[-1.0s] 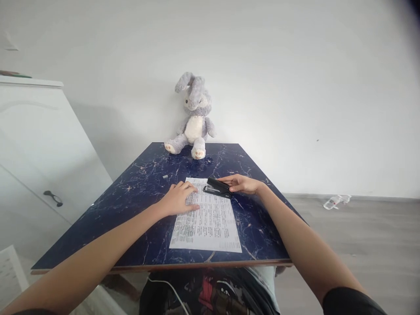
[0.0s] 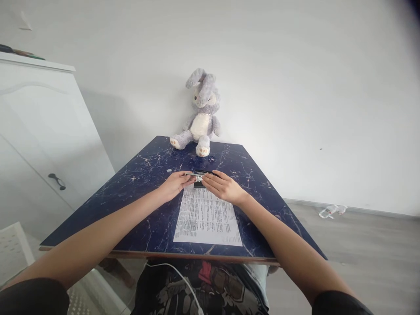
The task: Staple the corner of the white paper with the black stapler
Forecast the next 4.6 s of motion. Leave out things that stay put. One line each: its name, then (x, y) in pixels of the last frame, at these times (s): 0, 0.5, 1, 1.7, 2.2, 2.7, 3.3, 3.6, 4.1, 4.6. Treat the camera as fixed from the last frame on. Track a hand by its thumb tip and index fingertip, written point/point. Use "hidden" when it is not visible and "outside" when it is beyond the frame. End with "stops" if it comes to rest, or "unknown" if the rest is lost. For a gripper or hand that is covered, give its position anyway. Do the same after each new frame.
black stapler: (204, 179) (210, 186) (206, 185) (210, 187) (210, 187) (210, 187) (210, 187) (210, 187) (210, 187) (207, 191)
left hand: (193, 176)/(193, 174) (194, 172)/(192, 171) (204, 184)/(202, 179) (173, 174)/(177, 172) (174, 173)/(178, 173) (190, 176)/(195, 178) (194, 185)/(197, 184) (195, 187)/(198, 186) (190, 190)/(197, 184) (201, 198)/(202, 186)
right hand: (211, 188)/(199, 186) (212, 192)/(208, 182) (202, 191)/(196, 185) (239, 174)/(237, 176) (224, 171)/(220, 173) (220, 175)/(217, 178) (220, 178)/(216, 181) (220, 179)/(216, 182) (211, 188)/(209, 180) (207, 189)/(206, 185)

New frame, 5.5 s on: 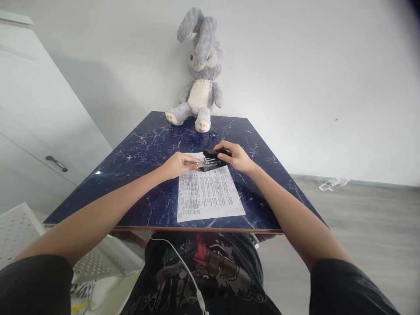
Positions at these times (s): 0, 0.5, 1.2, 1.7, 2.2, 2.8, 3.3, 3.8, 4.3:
black stapler: (215, 159) (208, 163) (228, 151) (229, 165) (228, 166) (222, 169) (214, 170) (207, 166) (225, 151)
white printed paper: (207, 188) (207, 188) (203, 184) (195, 189) (183, 195) (182, 195) (181, 196) (182, 194) (181, 197)
left hand: (200, 171)/(203, 164) (200, 169)/(198, 166) (199, 174)/(203, 165) (197, 173)/(207, 169) (201, 179)/(208, 174) (201, 177)/(207, 171) (202, 178)/(211, 173) (204, 178)/(207, 179) (192, 152)/(195, 153)
right hand: (217, 155)/(215, 152) (211, 159)/(209, 155) (229, 154)/(228, 151) (233, 164)/(232, 161) (229, 164)/(229, 161) (222, 169)/(223, 164) (210, 164)/(203, 162) (202, 171)/(205, 168) (218, 147)/(225, 148)

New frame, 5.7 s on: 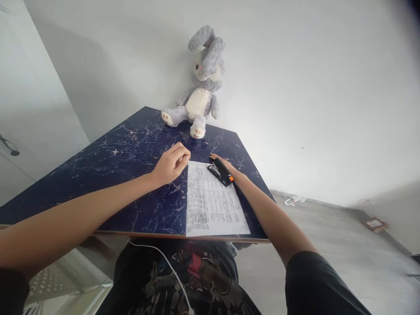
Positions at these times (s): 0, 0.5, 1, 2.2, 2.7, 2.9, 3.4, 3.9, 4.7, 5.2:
black stapler: (221, 171) (211, 170) (200, 169) (210, 172) (204, 164) (198, 163) (201, 168) (199, 173) (205, 173) (205, 173)
white printed paper: (213, 199) (198, 199) (183, 199) (201, 198) stops
left hand: (188, 157)/(189, 162) (191, 171)/(193, 174) (194, 172)/(196, 176) (192, 182)/(193, 162) (183, 150)/(184, 151) (183, 148)/(185, 155) (186, 153)/(185, 151) (195, 167)/(187, 160) (164, 151)/(165, 151) (185, 159)/(186, 159)

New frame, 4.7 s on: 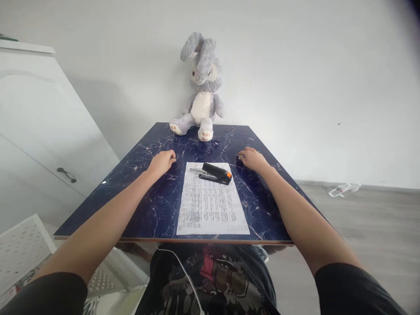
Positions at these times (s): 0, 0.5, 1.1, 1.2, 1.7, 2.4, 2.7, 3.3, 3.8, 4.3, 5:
black stapler: (216, 174) (216, 174) (216, 174) (216, 174) (216, 174) (211, 175) (212, 174) (225, 162) (236, 171) (233, 172) (223, 175)
white printed paper: (211, 199) (211, 199) (211, 199) (211, 199) (211, 199) (211, 199) (211, 199) (211, 199) (203, 200) (189, 208) (189, 216)
left hand: (176, 160)/(176, 159) (194, 164)/(196, 163) (201, 173)/(203, 165) (201, 173)/(203, 165) (200, 173)/(201, 171) (201, 179)/(203, 172) (199, 175)/(199, 171) (202, 173)/(204, 163) (204, 184)/(211, 172) (206, 180)/(207, 169) (207, 182)/(210, 174)
right hand: (241, 156)/(238, 155) (241, 155)/(238, 155) (238, 157)/(235, 154) (238, 158)/(235, 155) (237, 157)/(236, 153) (207, 179)/(214, 177) (208, 177)/(217, 174) (221, 163)/(228, 162) (234, 175)/(240, 171) (230, 175)/(236, 171) (219, 180)/(224, 176)

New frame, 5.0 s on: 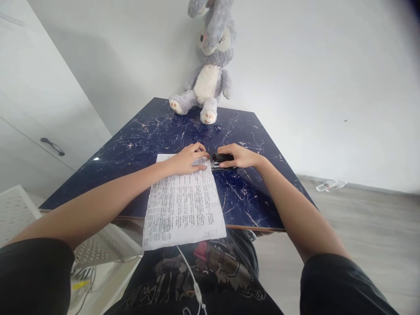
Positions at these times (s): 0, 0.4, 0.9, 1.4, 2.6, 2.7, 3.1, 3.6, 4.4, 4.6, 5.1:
black stapler: (224, 161) (223, 161) (217, 163) (232, 147) (237, 157) (222, 157) (184, 153) (182, 147) (224, 150) (222, 153) (223, 154)
white printed paper: (185, 199) (185, 199) (185, 199) (186, 199) (227, 190) (213, 191) (163, 185) (211, 180) stops
left hand: (206, 167)/(210, 159) (206, 167)/(210, 163) (207, 167)/(210, 165) (205, 162)/(208, 157) (190, 141)/(194, 143) (187, 138)/(191, 140) (177, 130)/(181, 133) (202, 167)/(206, 170) (196, 150)/(197, 154) (196, 154)/(200, 152) (191, 144)/(196, 146)
right hand: (220, 166)/(225, 162) (217, 165)/(224, 161) (214, 169)/(216, 164) (225, 141)/(232, 144) (226, 148)/(220, 142) (214, 147)/(207, 140) (170, 140)/(167, 135) (182, 154)/(177, 145) (223, 153)/(222, 149) (224, 155)/(217, 148) (235, 155)/(223, 146)

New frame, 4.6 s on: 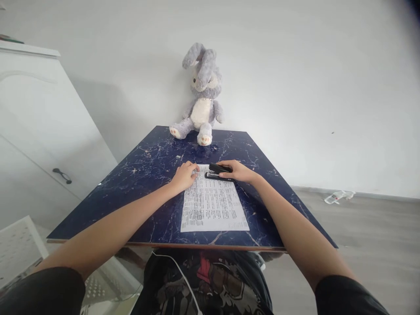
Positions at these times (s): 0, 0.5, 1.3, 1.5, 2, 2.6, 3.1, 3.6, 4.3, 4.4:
black stapler: (219, 172) (220, 173) (208, 167) (208, 167) (215, 175) (215, 176) (217, 176) (217, 176) (213, 175) (213, 175)
left hand: (195, 175)/(199, 173) (190, 167)/(195, 168) (197, 163)/(197, 165) (199, 165)/(198, 166) (204, 169)/(204, 167) (204, 166)/(199, 168) (174, 165)/(182, 161) (187, 163)/(190, 161) (203, 175)/(203, 173) (204, 175)/(203, 174)
right hand: (220, 175)/(214, 169) (230, 174)/(219, 166) (218, 168)/(205, 166) (219, 169)/(205, 168) (209, 178)/(213, 168) (208, 174)/(206, 171) (238, 164)/(238, 161) (228, 161)/(225, 160) (212, 176)/(207, 170) (212, 176)/(207, 170)

